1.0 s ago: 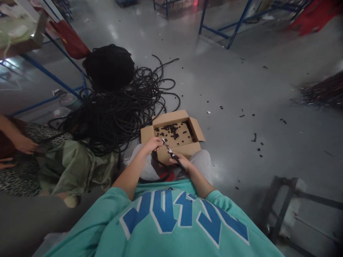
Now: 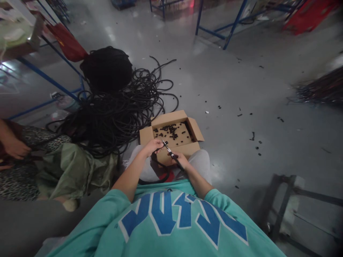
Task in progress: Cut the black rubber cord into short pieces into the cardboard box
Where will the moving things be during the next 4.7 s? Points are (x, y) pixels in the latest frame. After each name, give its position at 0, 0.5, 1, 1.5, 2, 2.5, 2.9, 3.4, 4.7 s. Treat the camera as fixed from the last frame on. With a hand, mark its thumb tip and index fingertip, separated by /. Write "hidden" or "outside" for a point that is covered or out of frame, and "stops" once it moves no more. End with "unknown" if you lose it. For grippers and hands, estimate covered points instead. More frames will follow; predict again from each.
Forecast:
black rubber cord length: (153, 160) (153, 161) (152, 160) (152, 160) (152, 160) (153, 162) (153, 161) (152, 160) (145, 162)
left hand: (165, 145)/(163, 147) (166, 147)/(165, 146) (166, 144)/(163, 149) (164, 142)/(163, 144) (164, 143)/(161, 142) (167, 146)/(165, 147) (167, 145)/(164, 147) (165, 145)/(164, 145) (161, 143)/(161, 140)

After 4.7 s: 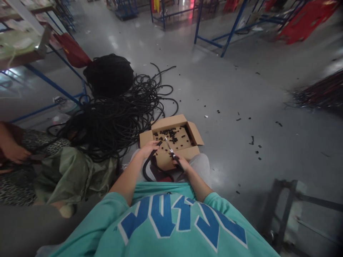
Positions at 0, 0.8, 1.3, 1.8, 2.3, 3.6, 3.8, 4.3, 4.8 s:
black rubber cord length: (145, 165) (147, 167) (146, 167) (144, 168) (152, 167) (148, 167) (148, 167) (145, 167) (145, 169)
left hand: (161, 147)/(161, 143) (165, 150)/(164, 150) (165, 148)/(163, 151) (164, 151)/(162, 149) (164, 151)/(164, 150) (166, 149)/(164, 149) stops

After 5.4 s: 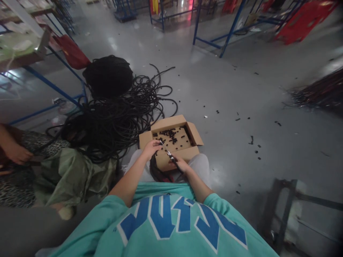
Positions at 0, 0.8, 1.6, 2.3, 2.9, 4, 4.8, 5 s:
left hand: (163, 147)/(161, 143) (165, 150)/(163, 149) (164, 149)/(161, 150) (164, 149)/(160, 153) (161, 146)/(161, 144) (164, 149)/(161, 150) (165, 150)/(162, 151) (162, 148)/(159, 149)

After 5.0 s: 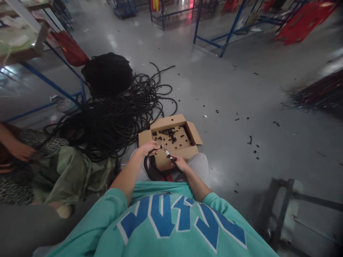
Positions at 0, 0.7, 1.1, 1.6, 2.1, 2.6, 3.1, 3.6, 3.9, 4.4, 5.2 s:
black rubber cord length: (146, 163) (151, 165) (151, 165) (150, 165) (150, 165) (151, 164) (152, 162) (154, 165) (154, 163) stops
left hand: (162, 147)/(159, 148) (164, 147)/(161, 146) (165, 148)/(161, 147) (165, 148)/(162, 148) (164, 149)/(162, 150) (163, 145)/(160, 146) (161, 144)/(160, 142) (166, 148)/(164, 149) stops

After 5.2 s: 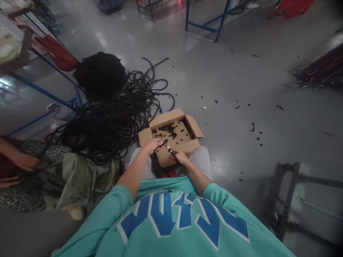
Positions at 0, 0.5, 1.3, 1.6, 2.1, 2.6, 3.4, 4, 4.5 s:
left hand: (165, 141)/(162, 145) (163, 143)/(162, 142) (166, 142)/(163, 142) (165, 142)/(162, 144) (165, 139)/(164, 142) (165, 139)/(164, 142) (165, 141)/(164, 142) (165, 141)/(165, 139) (164, 137)/(163, 136)

